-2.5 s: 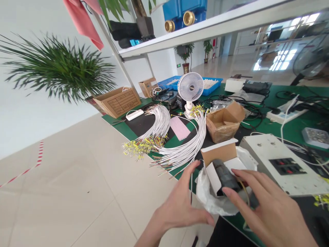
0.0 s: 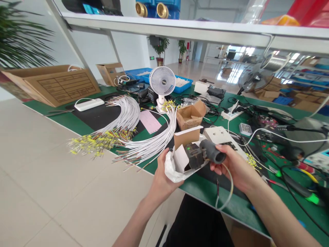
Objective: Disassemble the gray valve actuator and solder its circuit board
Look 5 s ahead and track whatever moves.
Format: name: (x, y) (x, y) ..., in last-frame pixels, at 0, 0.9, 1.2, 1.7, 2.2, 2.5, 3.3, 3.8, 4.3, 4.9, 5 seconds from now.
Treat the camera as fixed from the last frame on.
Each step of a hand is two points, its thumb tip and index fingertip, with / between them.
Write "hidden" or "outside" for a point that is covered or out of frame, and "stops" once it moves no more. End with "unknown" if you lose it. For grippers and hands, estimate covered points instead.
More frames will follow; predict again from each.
small white cardboard box with foam wrap: (184, 158) (182, 149) (182, 147) stops
gray valve actuator: (206, 153) (190, 144) (186, 142) stops
white actuator cable: (230, 192) (228, 154) (235, 141) (233, 127) (227, 125) (224, 134) (224, 136) (224, 141) (222, 142) stops
right hand: (215, 146)/(213, 153) (265, 175)/(261, 170) (263, 154)/(261, 153) (247, 136)/(243, 137) (242, 135)/(241, 133) (239, 137)/(235, 137) (235, 136)/(233, 137) (236, 135)/(234, 135) (236, 134)/(234, 134) (234, 137)/(233, 136) (234, 137)/(233, 137)

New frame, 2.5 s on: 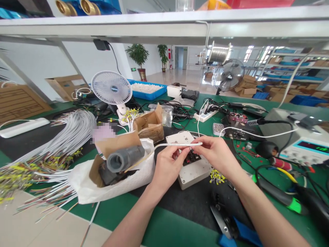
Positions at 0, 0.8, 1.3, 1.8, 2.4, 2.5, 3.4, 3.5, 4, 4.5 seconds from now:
white actuator cable: (176, 145) (174, 148) (176, 154) (174, 155) (176, 155) (176, 155) (174, 165) (174, 168) (173, 173) (173, 178)
left hand: (188, 150)/(189, 148) (183, 149)/(186, 149) (187, 153)/(184, 145) (181, 156)/(183, 154) (188, 162)/(191, 158) (188, 163)/(190, 160) (186, 163)/(187, 161) stops
right hand: (192, 146)/(191, 146) (186, 147)/(188, 146) (190, 144)/(190, 144) (193, 142)/(193, 142) (192, 146)/(193, 145) (192, 146)/(193, 145) (191, 150)/(188, 151) (191, 150)/(187, 152) (191, 152)/(186, 153) (188, 153)/(184, 154)

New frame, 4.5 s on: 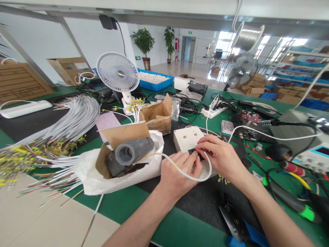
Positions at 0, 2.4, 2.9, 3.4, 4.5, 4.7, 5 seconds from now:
small white cardboard box with foam wrap: (121, 163) (121, 163) (121, 163) (95, 183) (71, 188) (69, 193) (73, 185)
gray valve actuator: (130, 154) (130, 154) (130, 154) (121, 160) (96, 173) (120, 160) (145, 159)
white actuator cable: (186, 175) (179, 182) (179, 182) (179, 182) hidden hidden hidden
right hand: (201, 149)/(196, 150) (189, 133)/(185, 133) (189, 133)/(185, 133) (185, 137)/(188, 136) (138, 164)/(119, 151) (148, 168)/(141, 140) (160, 176)/(164, 142)

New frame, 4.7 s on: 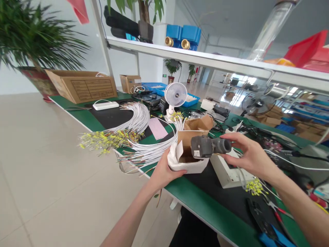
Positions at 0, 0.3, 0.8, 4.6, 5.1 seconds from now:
small white cardboard box with foam wrap: (188, 156) (187, 154) (185, 154) (153, 128) (153, 128)
gray valve actuator: (208, 147) (220, 149) (222, 154) (223, 192) (223, 192)
left hand: (184, 171)/(174, 145) (184, 169)/(175, 145) (183, 166)/(173, 145) (221, 209)/(216, 179) outside/(309, 244)
right hand: (224, 154)/(222, 139) (232, 159)/(232, 142) (236, 165)/(235, 148) outside unknown

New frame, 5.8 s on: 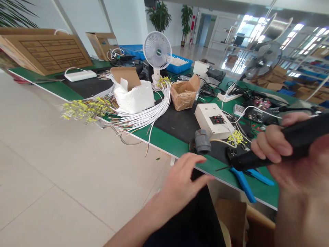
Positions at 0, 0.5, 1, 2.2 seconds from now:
gray valve actuator: (200, 142) (201, 141) (212, 140) (214, 141)
black electric screwdriver: (285, 143) (265, 128) (301, 119) (292, 111)
left hand: (216, 178)/(208, 159) (200, 152)/(199, 132) (212, 152)/(212, 133) (215, 153)/(211, 139)
right hand: outside/(288, 125) (283, 124)/(249, 117) outside/(270, 112) (310, 110)/(258, 111)

